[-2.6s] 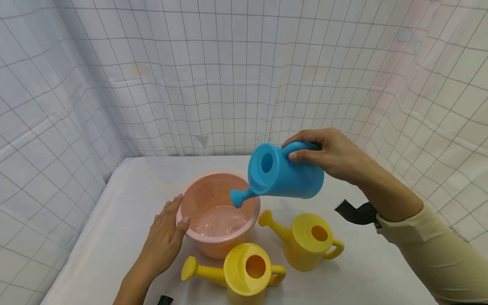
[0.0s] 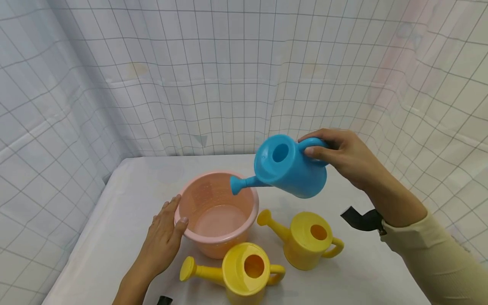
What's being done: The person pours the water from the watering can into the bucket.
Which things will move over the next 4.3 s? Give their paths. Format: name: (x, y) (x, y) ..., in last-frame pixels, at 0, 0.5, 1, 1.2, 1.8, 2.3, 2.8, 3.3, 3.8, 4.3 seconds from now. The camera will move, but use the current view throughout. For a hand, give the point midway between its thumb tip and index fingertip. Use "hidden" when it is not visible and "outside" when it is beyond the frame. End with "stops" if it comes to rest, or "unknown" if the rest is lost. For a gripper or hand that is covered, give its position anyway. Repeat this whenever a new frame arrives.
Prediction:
blue plastic watering can: (291, 168) (294, 168) (296, 169) (297, 171) (304, 175) (307, 175) (309, 178) (311, 182) (310, 185) (308, 187)
right hand: (293, 146) (302, 149) (309, 152) (311, 155) (318, 162) (323, 165) (325, 168) (325, 174) (324, 177) (322, 181)

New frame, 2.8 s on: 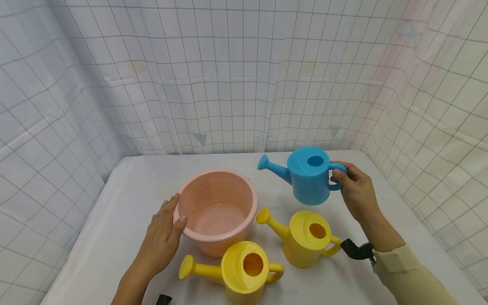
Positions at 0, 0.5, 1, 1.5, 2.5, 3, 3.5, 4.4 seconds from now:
blue plastic watering can: (309, 176) (310, 181) (310, 183) (308, 186) (305, 192) (304, 194) stops
right hand: (324, 167) (324, 172) (323, 176) (321, 179) (316, 186) (315, 188) (314, 190) (312, 195)

